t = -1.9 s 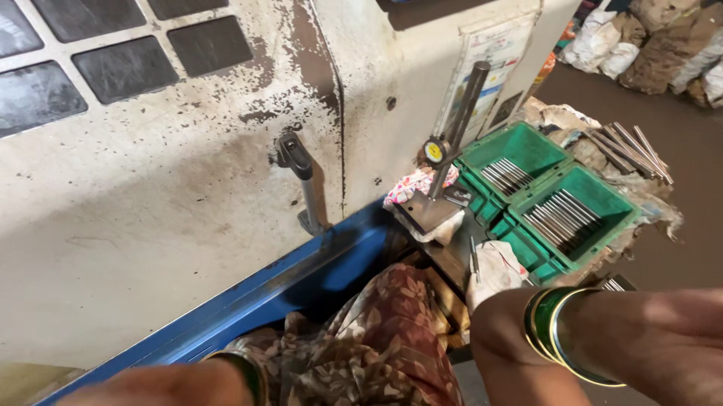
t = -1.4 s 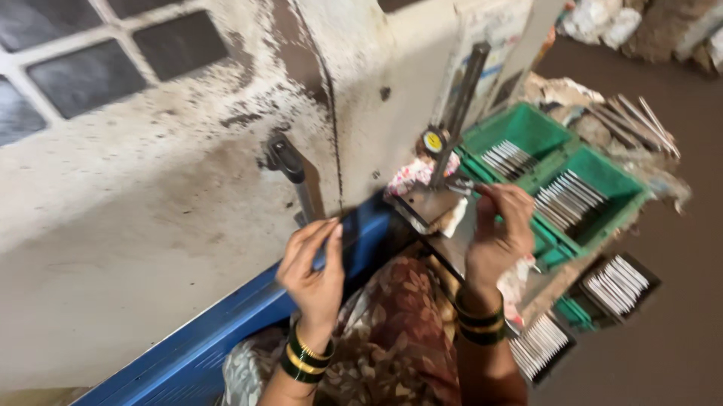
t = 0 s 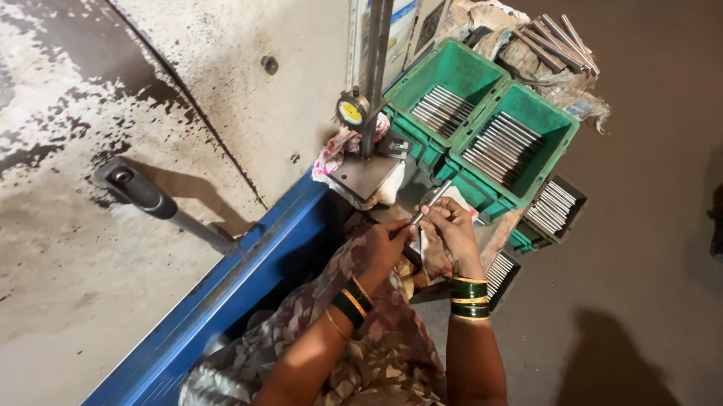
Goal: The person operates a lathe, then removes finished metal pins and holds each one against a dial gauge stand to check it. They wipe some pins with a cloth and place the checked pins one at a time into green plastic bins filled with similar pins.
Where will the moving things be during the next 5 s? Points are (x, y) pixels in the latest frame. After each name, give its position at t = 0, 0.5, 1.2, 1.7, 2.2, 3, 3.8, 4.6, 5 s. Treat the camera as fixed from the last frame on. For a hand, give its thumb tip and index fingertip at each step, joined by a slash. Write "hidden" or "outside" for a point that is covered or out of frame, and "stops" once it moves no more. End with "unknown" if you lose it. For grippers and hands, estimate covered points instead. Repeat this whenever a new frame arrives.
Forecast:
steel pin: (430, 203) (397, 210) (337, 181) (330, 163) (325, 144) (317, 134) (317, 134) (340, 161) (415, 182)
left hand: (412, 228)/(412, 220) (379, 229)/(381, 224) (350, 199)/(344, 189) (342, 185)/(343, 180) (333, 172)/(340, 167) (333, 164)/(336, 159) (331, 163)/(336, 158) (342, 182)/(347, 176) (375, 190)/(381, 180)
right hand: (429, 207)/(430, 205) (396, 204)/(401, 198) (345, 182)/(356, 178) (342, 175)/(348, 170) (339, 162)/(345, 156) (333, 150)/(340, 149) (333, 150)/(339, 146) (347, 174)/(352, 168) (401, 186)/(408, 183)

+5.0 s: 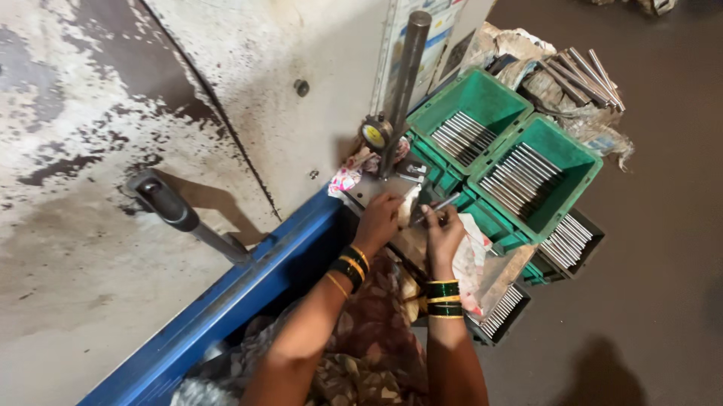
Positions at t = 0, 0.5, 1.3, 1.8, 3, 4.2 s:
steel pin: (439, 206) (459, 223) (442, 232) (343, 291) (288, 310) (442, 226)
dark flat gauge: (413, 169) (405, 189) (389, 225) (350, 224) hidden (386, 205)
left hand: (398, 209)/(404, 199) (416, 176)/(417, 170) (394, 221)/(396, 222) (330, 263)/(344, 270) (290, 278)/(292, 296) (395, 202)/(396, 200)
right hand: (424, 206)/(431, 204) (449, 224)/(448, 224) (452, 232)/(437, 237) (354, 276)/(357, 266) (288, 316)/(304, 316) (425, 219)/(426, 229)

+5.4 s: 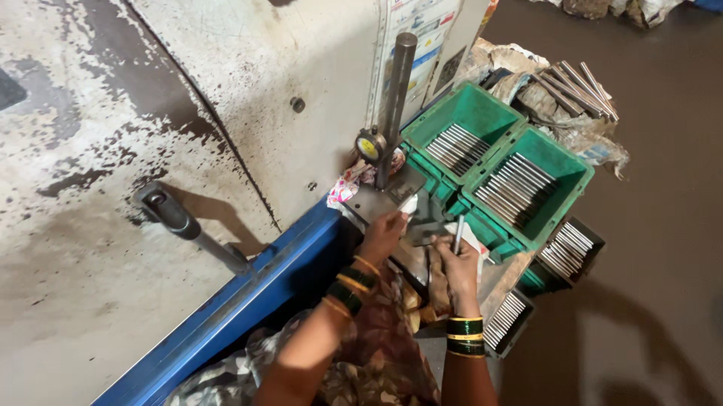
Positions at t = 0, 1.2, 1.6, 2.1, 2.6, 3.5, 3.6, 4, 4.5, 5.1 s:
steel pin: (458, 237) (294, 303) (286, 305) (278, 308) (271, 316) (284, 319) (281, 320) (302, 317) (272, 309) (260, 318)
small silver slotted gauge: (400, 198) (309, 288) (304, 286) (303, 283) (296, 290) (308, 297) (308, 296) (287, 289) (290, 296) (288, 287)
left hand: (407, 215)/(407, 215) (283, 272)/(297, 290) (278, 274)/(292, 293) (281, 275)/(292, 291) (272, 279)/(284, 301) (282, 288)/(299, 305) (282, 287)/(298, 303) (267, 273)/(272, 298) (267, 280)/(278, 303) (262, 278)/(274, 300)
right hand: (437, 242)/(436, 243) (311, 310)/(307, 298) (308, 313)/(301, 302) (306, 313)/(296, 306) (299, 322)/(293, 313) (282, 348)/(294, 321) (278, 350)/(289, 324) (285, 328)/(301, 326) (298, 318)/(281, 301) (283, 327)/(274, 314)

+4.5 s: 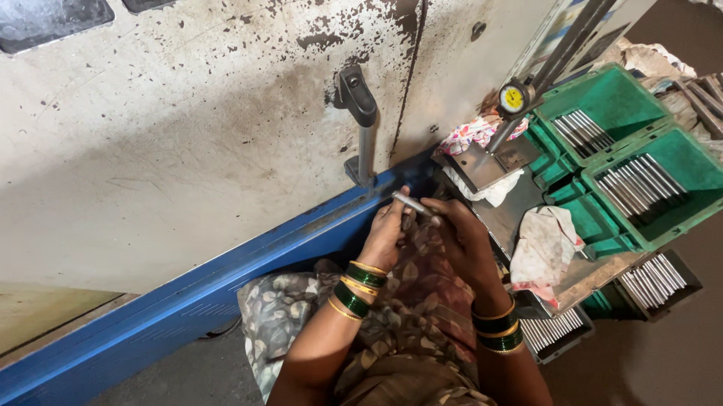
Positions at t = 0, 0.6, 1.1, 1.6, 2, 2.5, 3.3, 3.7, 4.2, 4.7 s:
small silver slotted gauge: (408, 214) (407, 206) (413, 208) (414, 206) (416, 204) (417, 206) (436, 217) (429, 216) (425, 217) (421, 217)
left hand: (404, 189)/(407, 212) (400, 186)/(404, 208) (407, 185)/(409, 209) (378, 181)/(420, 203) (428, 208)/(421, 216) (430, 212)/(421, 219) (434, 194)/(421, 218) (425, 199)/(429, 206) (424, 197)/(422, 215) (422, 197)/(421, 215)
right hand: (436, 222)/(428, 202) (424, 225)/(423, 209) (428, 225)/(425, 211) (438, 225)/(433, 207) (432, 231)/(431, 216) (436, 225)/(429, 222) (420, 237)/(431, 232) (414, 235)/(418, 229) (410, 239)/(422, 236) (406, 237)/(422, 240)

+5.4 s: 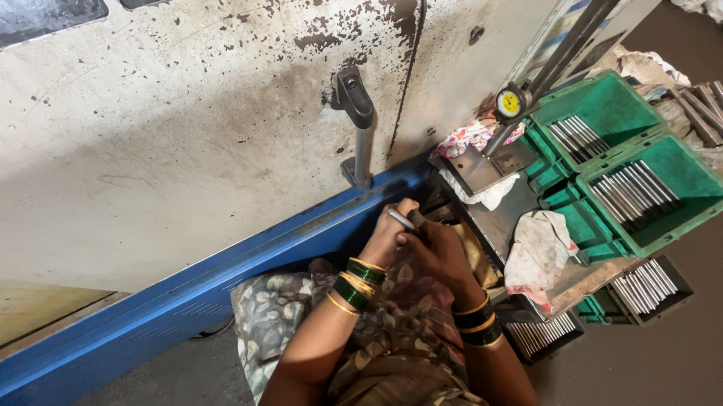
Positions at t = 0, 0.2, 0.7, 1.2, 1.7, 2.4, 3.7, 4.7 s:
steel pin: (406, 222) (403, 221) (406, 219) (404, 221) (419, 240) (496, 199) (539, 170) (496, 175)
dark flat gauge: (514, 157) (514, 157) (514, 157) (514, 157) (514, 157) (514, 157) (515, 160) (470, 168)
small silver slotted gauge: (416, 218) (414, 218) (418, 214) (413, 212) (409, 210) (464, 199) (510, 159) (510, 159)
left hand: (412, 201)/(412, 220) (412, 201)/(409, 220) (414, 194)/(416, 208) (413, 193)/(421, 217) (410, 189)/(407, 206) (456, 177)/(469, 182) (545, 158)/(545, 152) (498, 166)/(502, 147)
right hand: (401, 238)/(408, 238) (399, 238)/(409, 237) (402, 237)/(410, 222) (398, 236)/(395, 211) (405, 242)/(402, 225) (480, 202)/(474, 198) (528, 180)/(541, 167) (480, 192)/(488, 177)

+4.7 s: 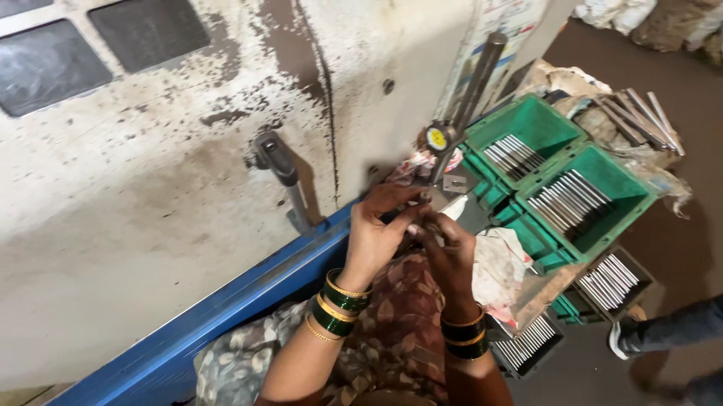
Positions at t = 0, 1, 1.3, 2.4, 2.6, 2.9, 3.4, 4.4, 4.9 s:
steel pin: (427, 212) (415, 230) (417, 227) (407, 226) (407, 230) (407, 232) (399, 237) (442, 227) (494, 194)
dark flat gauge: (398, 211) hidden hidden (377, 226) (378, 229) (381, 239) (374, 251) (418, 223) (465, 198)
left hand: (419, 209)/(419, 191) (411, 227)/(413, 219) (408, 226)/(416, 220) (395, 222)/(394, 208) (396, 226)/(397, 210) (403, 235)/(401, 222) (397, 244)/(396, 229) (439, 221)/(434, 202) (463, 209)/(464, 191)
right hand: (415, 230)/(420, 215) (413, 232)/(403, 213) (415, 238)/(407, 221) (392, 245)/(403, 230) (396, 244)/(402, 228) (406, 237)/(405, 220) (400, 233)/(385, 214) (433, 227)/(433, 211) (478, 207)/(484, 192)

